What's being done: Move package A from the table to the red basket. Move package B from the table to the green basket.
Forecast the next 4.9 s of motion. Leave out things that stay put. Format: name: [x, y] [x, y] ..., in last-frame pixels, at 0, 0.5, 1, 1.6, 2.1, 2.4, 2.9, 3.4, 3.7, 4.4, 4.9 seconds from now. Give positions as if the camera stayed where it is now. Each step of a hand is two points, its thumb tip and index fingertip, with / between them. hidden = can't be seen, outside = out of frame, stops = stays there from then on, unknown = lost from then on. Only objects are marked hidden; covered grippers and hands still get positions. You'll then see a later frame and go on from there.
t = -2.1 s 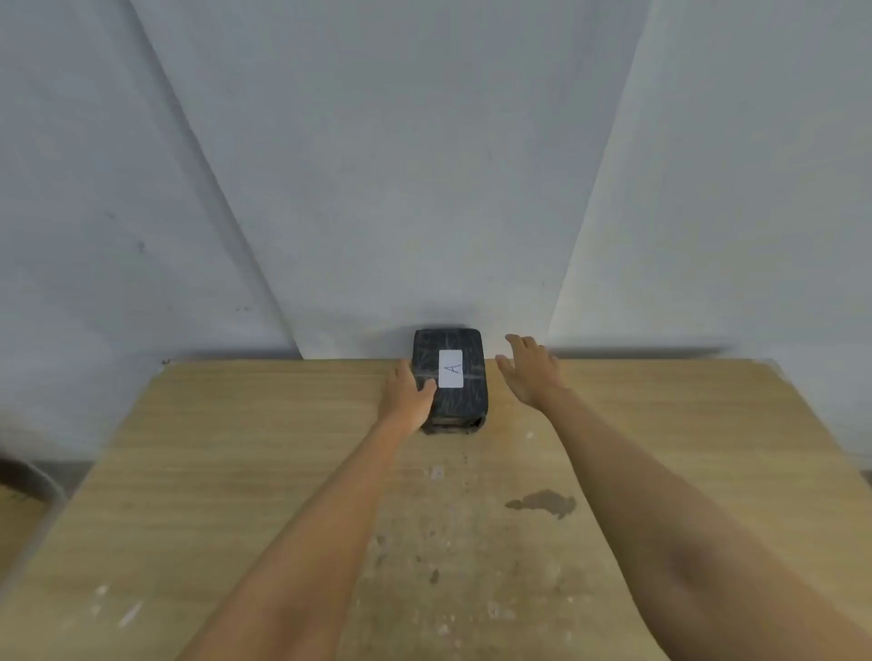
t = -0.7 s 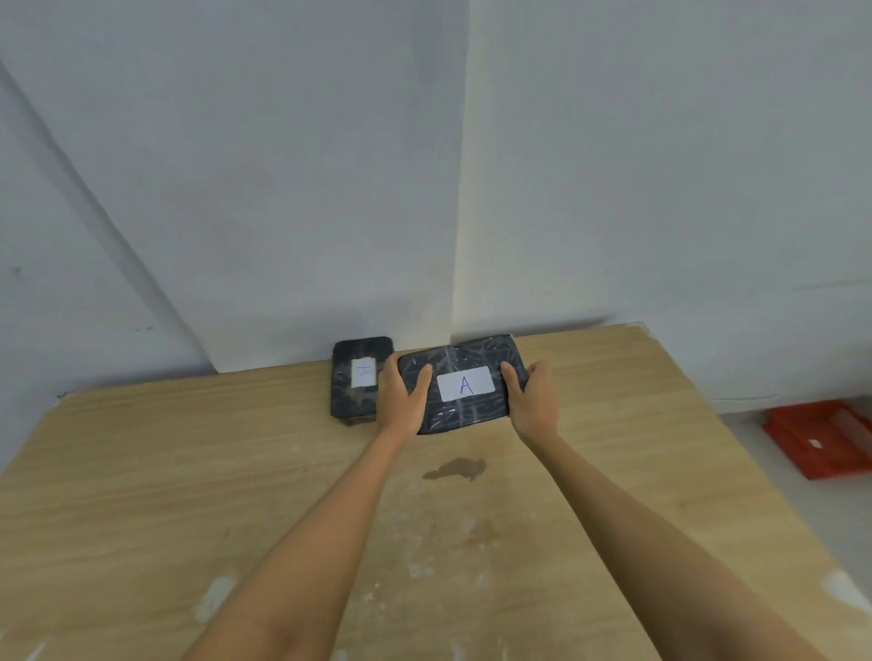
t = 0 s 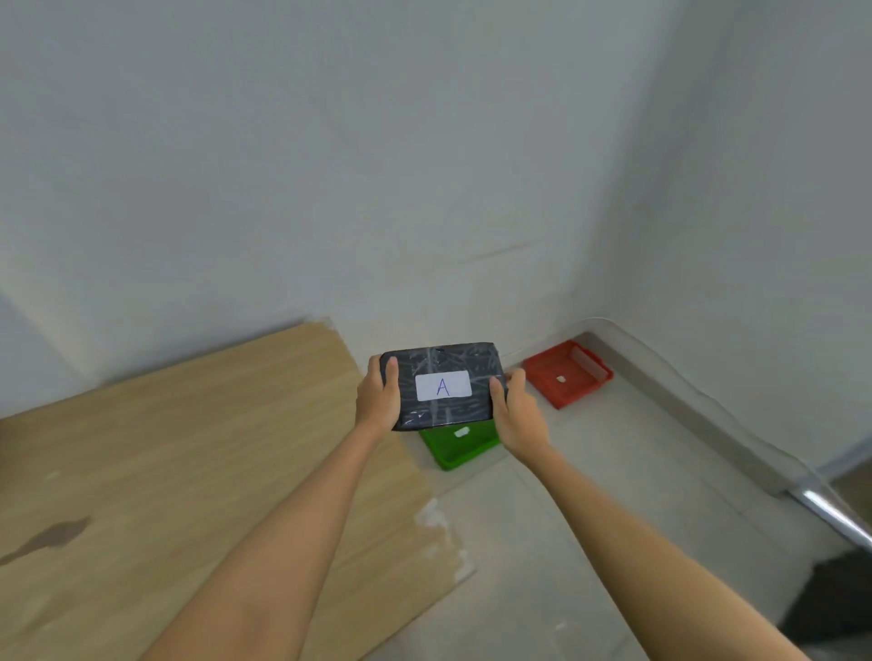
black wrapped package labeled A: [443, 386] [585, 310] [609, 261] [623, 281] [580, 353] [565, 366] stops
left hand: [399, 356]/[400, 361] [548, 286]/[542, 292] [582, 242]/[574, 250] [602, 275]/[595, 281] [564, 354]/[560, 355] [552, 365]/[546, 366] [546, 370]/[540, 368] [563, 334]/[548, 329] [573, 263]/[557, 254] [570, 205]/[544, 186] [476, 334]/[427, 314]
right hand: [500, 378]/[506, 388] [623, 310]/[621, 315] [641, 257]/[638, 263] [644, 274]/[637, 275] [595, 348]/[590, 346] [579, 362]/[575, 360] [572, 363]/[569, 360] [597, 321]/[595, 320] [610, 253]/[605, 249] [599, 178]/[586, 169] [526, 261]/[505, 246]

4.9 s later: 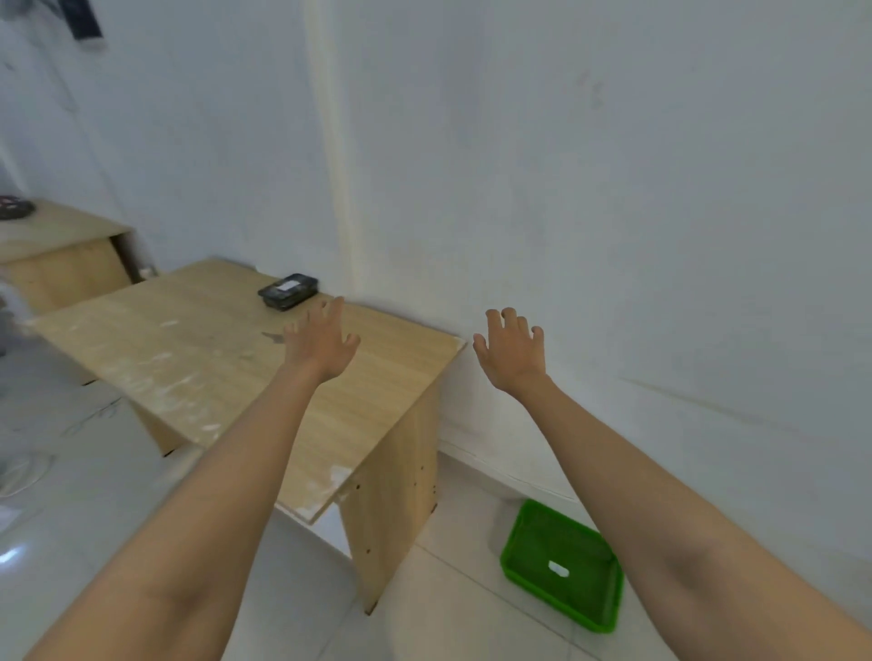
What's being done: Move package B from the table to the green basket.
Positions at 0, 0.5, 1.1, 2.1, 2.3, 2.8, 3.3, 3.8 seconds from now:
black wrapped package labeled B: [289, 289] [289, 289] [289, 289] [281, 293] [281, 296] [272, 289] [244, 277] [298, 335]
left hand: [354, 334]/[337, 301] [231, 276]/[225, 257] [208, 265]/[211, 255] [286, 278]/[295, 273] [283, 280]/[293, 277] [260, 274]/[271, 266] [230, 259]/[243, 246] [288, 307]/[307, 297]
right hand: [482, 336]/[494, 321] [324, 268]/[342, 262] [270, 275]/[287, 276] [279, 298]/[295, 299] [285, 300]/[299, 302] [281, 287]/[297, 294] [258, 277]/[270, 281] [309, 330]/[331, 332]

